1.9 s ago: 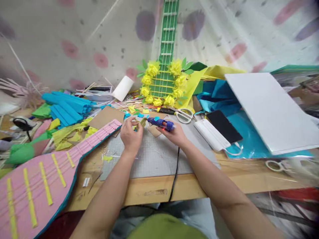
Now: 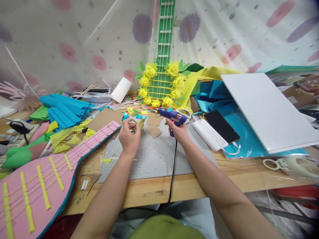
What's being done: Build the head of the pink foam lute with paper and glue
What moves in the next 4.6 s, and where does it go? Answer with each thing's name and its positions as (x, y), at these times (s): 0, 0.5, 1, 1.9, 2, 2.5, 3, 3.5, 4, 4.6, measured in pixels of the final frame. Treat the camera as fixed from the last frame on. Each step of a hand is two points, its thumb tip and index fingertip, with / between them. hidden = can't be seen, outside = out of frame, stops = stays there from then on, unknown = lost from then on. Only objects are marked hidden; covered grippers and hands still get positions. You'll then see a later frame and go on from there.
yellow cardboard lute head with blue pegs: (140, 123) (141, 125) (145, 128) stops
left hand: (126, 126)/(123, 120) (125, 123)/(118, 119) (131, 125)/(125, 121) (132, 125)/(128, 121) (132, 125)/(128, 121) (133, 128)/(128, 120) (132, 128)/(127, 120) (132, 130)/(130, 121) stops
right hand: (156, 119)/(156, 123) (158, 123)/(162, 120) (144, 120)/(143, 117) (143, 120)/(145, 121) (143, 119)/(145, 121) (145, 119)/(148, 121) (146, 121)/(147, 118) (143, 126)/(142, 123) stops

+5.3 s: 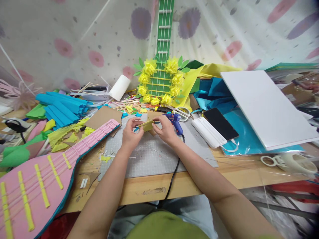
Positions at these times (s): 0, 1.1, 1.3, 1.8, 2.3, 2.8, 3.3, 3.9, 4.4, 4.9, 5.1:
yellow cardboard lute head with blue pegs: (147, 125) (147, 124) (148, 124) (150, 121) (147, 122) (141, 128) (144, 132) (144, 133) (144, 132) (144, 135) (144, 135)
left hand: (133, 128)/(129, 119) (131, 130)/(131, 121) (129, 130)/(129, 120) (124, 120)/(121, 124) (125, 123)/(120, 121) (126, 119)/(127, 116) (121, 112)/(120, 115) (116, 126)/(115, 128) (115, 107)/(112, 106) (136, 127)/(133, 120) (133, 126)/(130, 120)
right hand: (142, 124)/(141, 122) (142, 123)/(144, 122) (142, 126)/(143, 122) (140, 125)/(144, 119) (138, 129)/(143, 123) (139, 130)/(145, 119) (138, 131)/(144, 120) (140, 131)/(145, 120) (139, 131)/(145, 120) (132, 131)/(134, 129) (130, 129)/(133, 130)

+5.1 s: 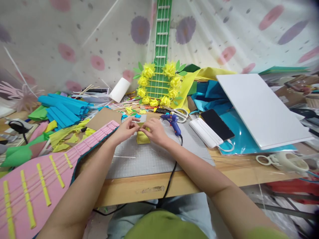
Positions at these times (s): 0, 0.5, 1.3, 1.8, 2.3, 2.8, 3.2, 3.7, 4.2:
left hand: (133, 127)/(130, 121) (120, 128)/(119, 129) (121, 129)/(122, 129) (122, 129)/(123, 130) (120, 131)/(121, 131) (118, 128)/(118, 127) (124, 126)/(122, 132) (125, 125)/(124, 129) (125, 125)/(121, 128)
right hand: (130, 129)/(133, 131) (141, 121)/(142, 118) (138, 129)/(145, 120) (141, 127)/(145, 118) (141, 126)/(143, 120) (140, 121)/(138, 118) (129, 125)/(124, 123) (130, 126)/(124, 120) (130, 125)/(123, 120)

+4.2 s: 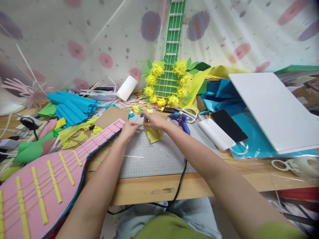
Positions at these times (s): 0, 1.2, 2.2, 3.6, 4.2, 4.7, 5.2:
right hand: (138, 124)/(130, 119) (148, 119)/(141, 113) (137, 123)/(131, 117) (142, 119)/(138, 116) (150, 123)/(150, 125) (149, 127)/(151, 126) (143, 125)/(143, 126)

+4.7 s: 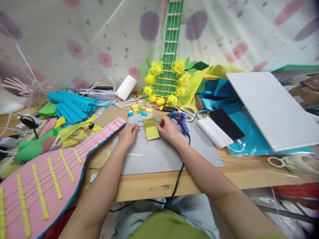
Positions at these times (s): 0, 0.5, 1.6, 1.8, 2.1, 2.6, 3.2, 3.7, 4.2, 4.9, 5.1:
yellow cardboard lute head with blue pegs: (151, 129) (152, 127) (150, 126) (150, 126) (150, 127) (149, 127) (145, 119) (143, 120) stops
left hand: (126, 127)/(128, 127) (128, 128)/(130, 128) (129, 129)/(132, 130) (129, 129)/(132, 130) (129, 129)/(131, 130) (130, 130)/(131, 132) (129, 129)/(130, 133) (132, 117)/(133, 116) (126, 126)/(126, 126) (130, 131)/(130, 130) (129, 131)/(129, 130)
right hand: (148, 125)/(149, 125) (142, 123)/(142, 125) (137, 126)/(136, 128) (136, 127)/(136, 128) (137, 127)/(136, 128) (136, 128)/(136, 129) (135, 124)/(135, 126) (131, 124)/(131, 118) (139, 131)/(138, 132) (136, 132)/(134, 134) (136, 132)/(135, 134)

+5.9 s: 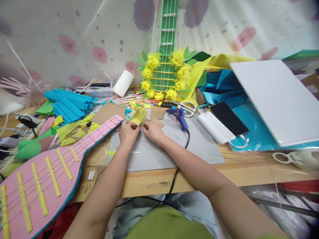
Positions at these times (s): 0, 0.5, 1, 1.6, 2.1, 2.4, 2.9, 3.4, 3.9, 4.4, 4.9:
yellow cardboard lute head with blue pegs: (139, 117) (138, 117) (135, 115) (135, 115) (134, 115) (133, 114) (134, 114) (141, 117) (144, 117) stops
left hand: (128, 127)/(127, 127) (129, 127)/(128, 128) (126, 126)/(126, 126) (126, 126)/(126, 126) (125, 125)/(125, 125) (125, 124)/(125, 125) (125, 125)/(125, 125) (132, 125)/(131, 126) (130, 129)/(133, 119) (131, 126)/(136, 120) (132, 127)/(137, 121)
right hand: (133, 127)/(132, 129) (133, 128)/(132, 130) (131, 126)/(129, 129) (131, 126)/(129, 128) (130, 125)/(129, 128) (129, 126)/(127, 126) (135, 128)/(135, 127) (137, 126)/(136, 126) (144, 123)/(143, 124) stops

